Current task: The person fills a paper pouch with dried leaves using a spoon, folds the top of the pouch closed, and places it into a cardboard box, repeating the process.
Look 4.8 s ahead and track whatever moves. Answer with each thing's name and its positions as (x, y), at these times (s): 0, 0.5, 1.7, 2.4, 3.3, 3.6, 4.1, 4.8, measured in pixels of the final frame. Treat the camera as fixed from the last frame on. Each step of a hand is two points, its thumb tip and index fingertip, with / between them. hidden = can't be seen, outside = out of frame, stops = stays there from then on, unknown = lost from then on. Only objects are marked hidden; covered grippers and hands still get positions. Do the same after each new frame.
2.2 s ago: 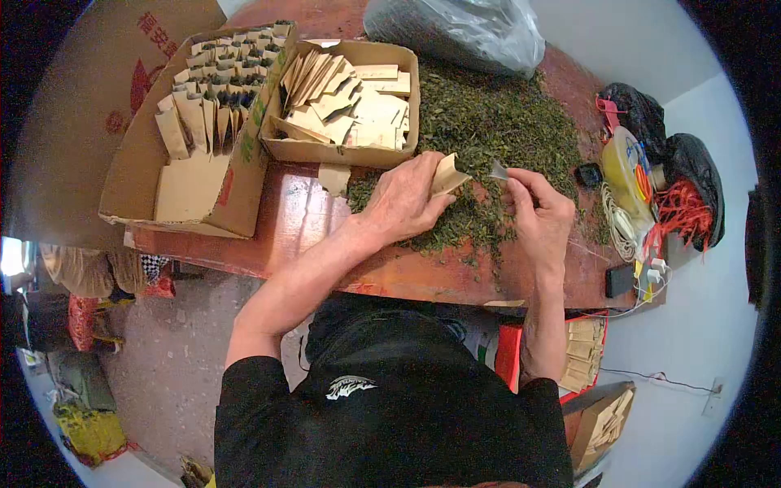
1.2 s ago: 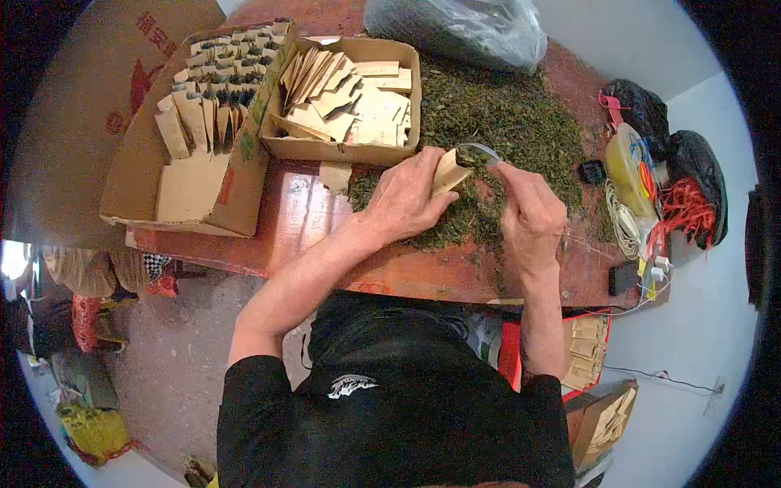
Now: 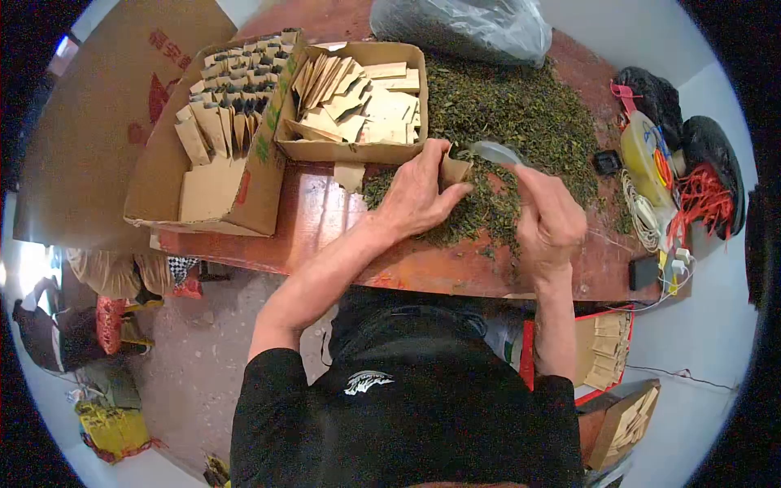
clear plastic spoon: (499, 155) (506, 161) (492, 183) (486, 185) (482, 191) stops
brown paper pouch: (453, 171) (463, 174) (197, 132) (207, 136) stops
left hand: (465, 188)/(445, 145) (469, 193)/(460, 156) (213, 133)/(193, 124) (215, 135)/(201, 148) (291, 182)/(272, 174) (341, 80)/(335, 57) (378, 69)/(374, 51) (391, 86)/(384, 74)
right hand: (529, 187)/(521, 165) (533, 193)/(529, 173) (519, 203)/(514, 188) (513, 200)/(507, 186) (510, 208)/(505, 194) (508, 211)/(503, 199) stops

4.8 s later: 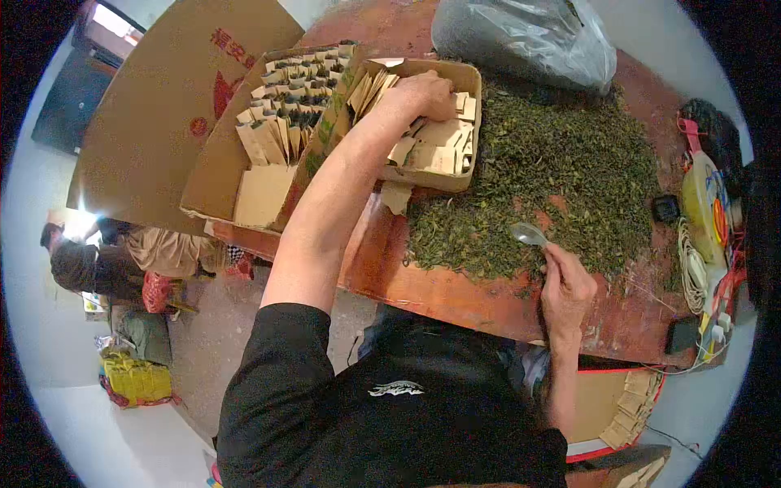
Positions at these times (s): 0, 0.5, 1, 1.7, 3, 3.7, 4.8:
clear plastic spoon: (530, 235) (530, 236) (525, 234) (571, 212) (543, 220) (530, 214) (630, 244)
brown paper pouch: hidden (455, 92) (470, 101) (514, 211) stops
left hand: (449, 107)/(443, 93) (445, 103)/(443, 75) (477, 123)/(468, 78) (516, 235)/(513, 186) (509, 234)/(510, 191) (506, 229)/(509, 192) (506, 227)/(507, 193)
right hand: (551, 258)/(549, 245) (548, 257)/(547, 246) (549, 255)/(546, 243) (591, 246)/(594, 235) (562, 254)/(557, 230) (546, 249)/(534, 224) (639, 255)/(642, 251)

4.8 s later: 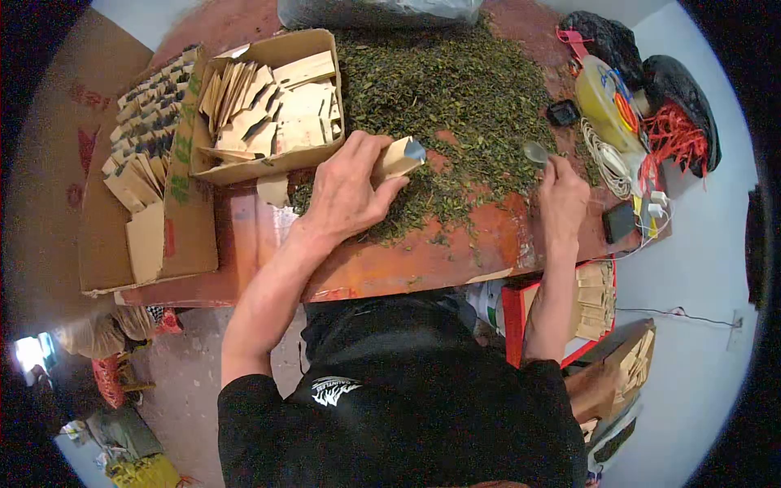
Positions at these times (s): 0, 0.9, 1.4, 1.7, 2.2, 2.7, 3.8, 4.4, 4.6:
clear plastic spoon: (537, 155) (475, 124) (466, 121) (459, 129) (437, 139) (426, 138) (440, 133) (445, 130) (447, 129)
right hand: (550, 163)/(552, 159) (486, 122)/(482, 119) (484, 125)/(477, 121) (481, 134)/(472, 126) (464, 150)/(458, 138) (458, 162)/(453, 144) (447, 124)/(444, 122) (458, 124)/(452, 120) (460, 124)/(454, 120)

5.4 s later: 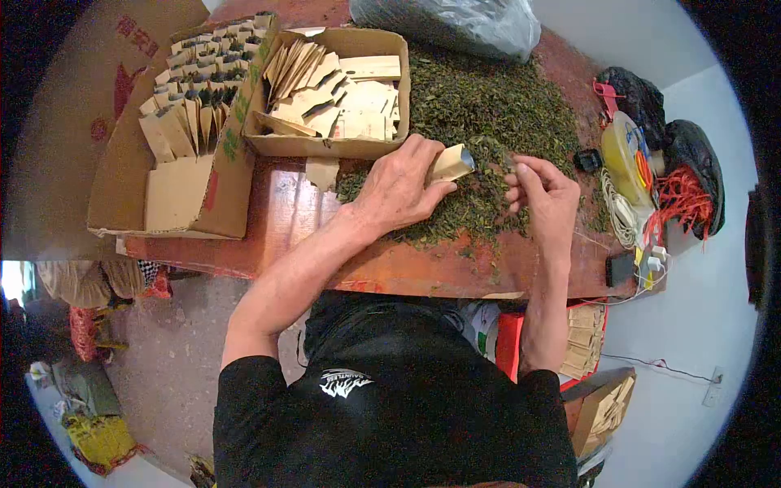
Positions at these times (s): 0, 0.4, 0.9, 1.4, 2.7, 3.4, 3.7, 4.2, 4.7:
clear plastic spoon: (504, 161) (497, 164) (487, 158) (481, 155) (505, 180) (491, 192) (483, 191) (479, 194) (477, 196)
brown paper pouch: (449, 165) (446, 164) (448, 165) (450, 164) (448, 165) (170, 135) (206, 133) (219, 127) (217, 127)
left hand: (449, 187)/(440, 150) (449, 186)/(440, 149) (448, 185)/(439, 149) (448, 185)/(439, 150) (454, 191)/(440, 145) (186, 140)/(169, 137) (219, 153)/(198, 143) (224, 142)/(209, 132) (219, 144)/(205, 116)
right hand: (521, 165)/(513, 159) (517, 170)/(509, 164) (502, 175)/(504, 164) (500, 180)/(499, 159) (531, 203)/(531, 186) (517, 208)/(512, 195) (509, 204)/(504, 191) (503, 210)/(499, 197) (501, 212)/(498, 199)

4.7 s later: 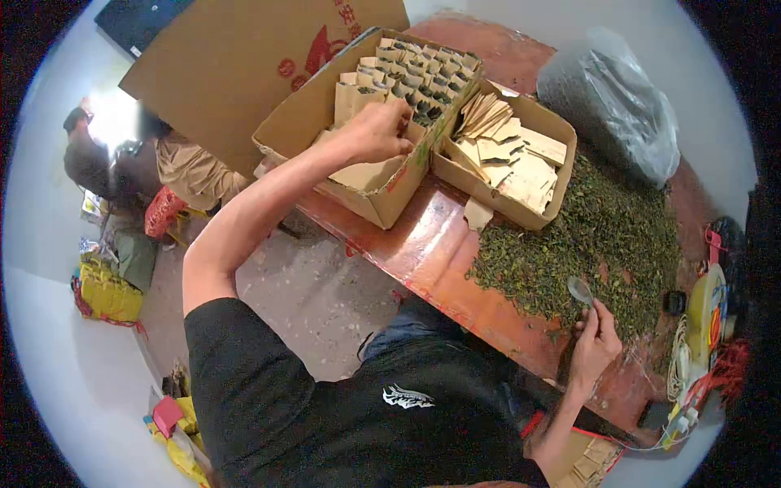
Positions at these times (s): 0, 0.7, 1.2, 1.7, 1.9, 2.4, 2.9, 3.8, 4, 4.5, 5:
clear plastic spoon: (581, 292) (583, 292) (591, 296) (590, 296) (590, 296) (592, 300) (603, 292) (595, 250) (599, 251) (624, 261) (620, 262)
brown paper pouch: hidden hidden (558, 152) (556, 152) (558, 145) (571, 133) (581, 265) (578, 260) (578, 258) (578, 253) (577, 252)
left hand: (407, 146)/(403, 116) (447, 118)/(446, 96) (544, 158)/(550, 138) (545, 153)/(548, 135) (547, 146)/(551, 127) (568, 143)/(568, 114) (573, 281)/(586, 245) (560, 276)/(573, 243) (559, 274)/(572, 240) stops
right hand: (593, 313)/(595, 302) (595, 313)/(597, 301) (601, 318)/(603, 308) (601, 317)/(603, 306) (601, 317)/(603, 307) (602, 322)/(604, 311) (611, 306)/(613, 301) (603, 251)/(600, 246) (609, 256)/(604, 249) (635, 271)/(631, 262) (629, 275)/(629, 262)

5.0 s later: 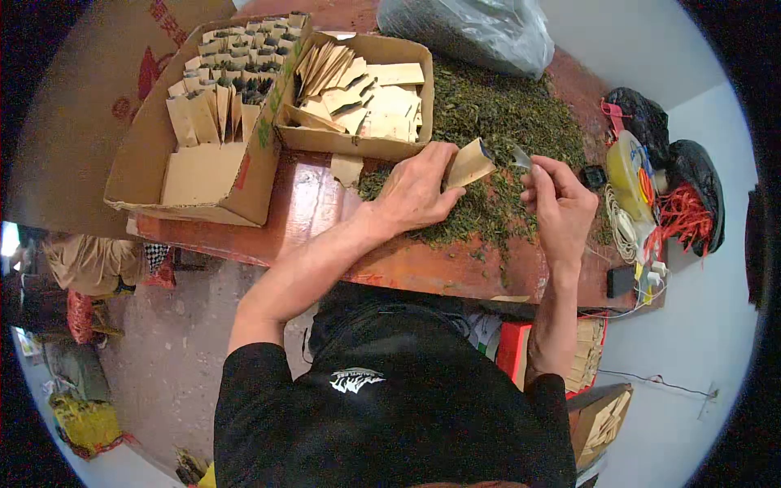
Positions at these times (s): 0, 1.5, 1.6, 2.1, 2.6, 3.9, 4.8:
clear plastic spoon: (521, 159) (529, 164) (529, 162) (508, 148) (509, 152) (527, 157) (519, 157)
right hand: (536, 167)/(531, 156) (542, 170)/(542, 167) (542, 167)/(543, 165) (517, 147)/(512, 145) (521, 149)/(514, 147) (545, 159)/(535, 153) (534, 166)/(528, 157)

